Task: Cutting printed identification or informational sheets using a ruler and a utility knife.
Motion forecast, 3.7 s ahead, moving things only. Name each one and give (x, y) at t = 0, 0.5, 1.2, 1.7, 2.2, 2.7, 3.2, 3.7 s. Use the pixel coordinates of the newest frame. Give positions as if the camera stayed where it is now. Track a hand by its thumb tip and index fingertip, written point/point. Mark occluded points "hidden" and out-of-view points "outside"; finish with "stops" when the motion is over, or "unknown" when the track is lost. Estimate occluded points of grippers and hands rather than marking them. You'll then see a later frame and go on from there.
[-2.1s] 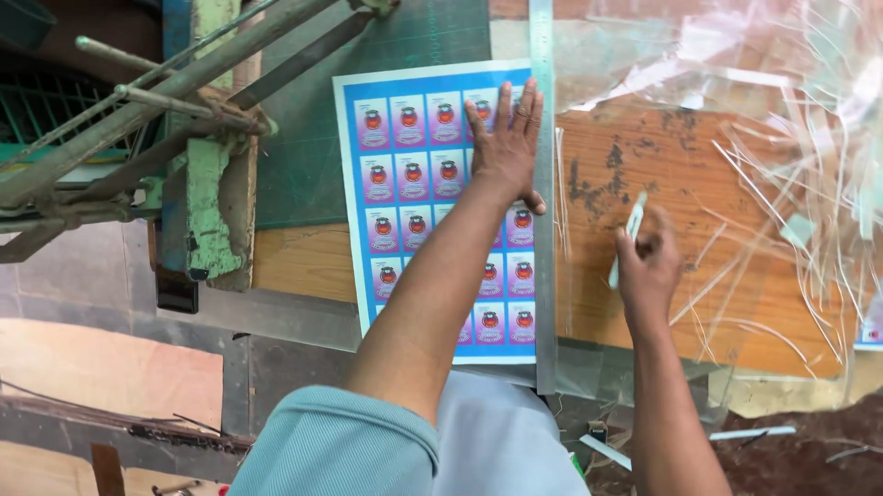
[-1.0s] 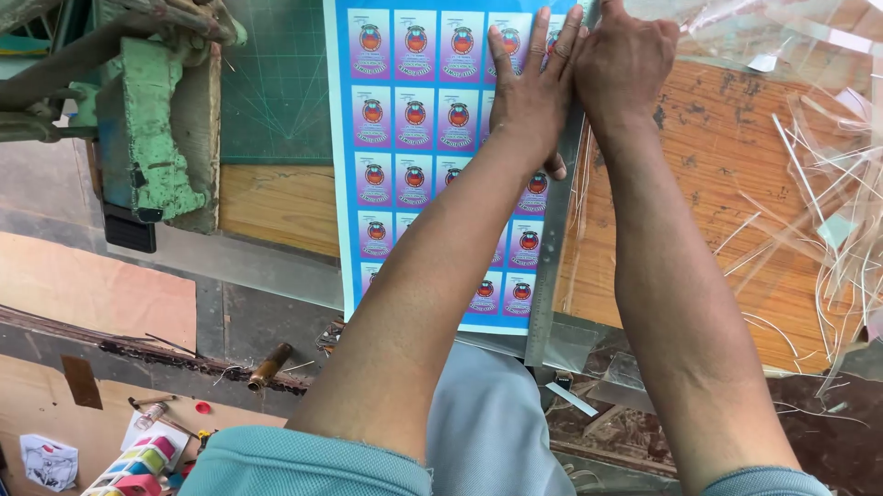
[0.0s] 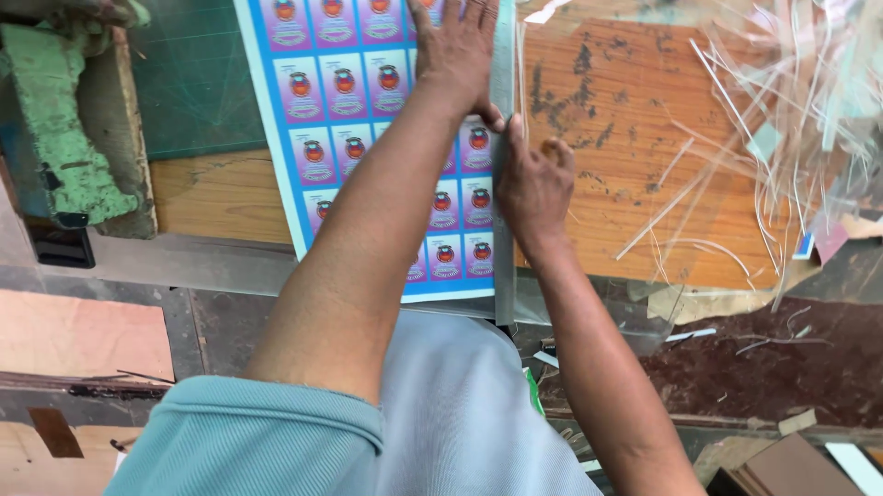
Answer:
blue sheet with pink labels: (389, 121) (389, 121) (389, 121) (389, 121) (416, 177) outside (879, 407) outside
long steel ruler: (505, 103) (505, 103) (505, 103) (536, 111) (564, 96) (616, 89) (697, 144) (832, 237)
white utility knife: hidden hidden hidden (565, 332) (607, 289) (634, 299) (680, 336) (740, 384)
left hand: (492, 133)/outside (501, 115)/(486, 33) (514, 93)/(485, 33) (452, 146)/(397, 81) (311, 222)/(305, 222) outside (627, 347)/(608, 329) (814, 354)/(805, 311)
right hand: (515, 152)/(518, 115) (519, 262)/(524, 227) (526, 317)/(533, 285) (538, 321)/(568, 302) (587, 280)/(616, 287) (609, 292)/(647, 300) (700, 427)/(694, 376) (825, 487)/(836, 476)

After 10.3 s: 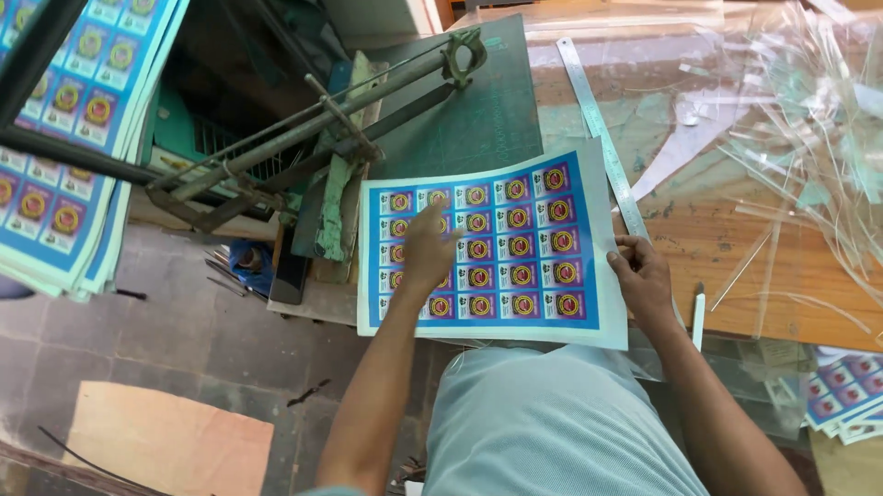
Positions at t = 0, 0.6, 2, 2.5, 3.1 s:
blue sheet with yellow emblem labels: (490, 255) (497, 269) (492, 274) (494, 273) (497, 270)
left hand: (459, 230)/(441, 200) (551, 189)/(556, 162) (496, 225)/(507, 209) (506, 246)/(512, 238) (515, 255)/(520, 246)
right hand: (610, 260)/(611, 246) (622, 271)/(620, 261) (615, 253)/(615, 247) (602, 236)/(601, 212) (539, 257)/(539, 249)

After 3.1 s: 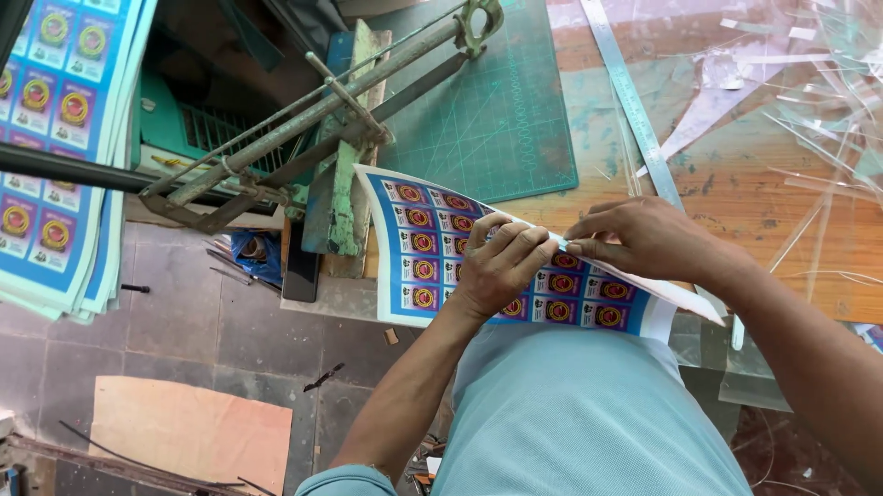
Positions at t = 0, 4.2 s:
blue sheet with yellow emblem labels: (524, 265) (374, 209)
left hand: (545, 249)/(552, 240) (297, 92)/(291, 76)
right hand: (572, 250)/(569, 239) outside

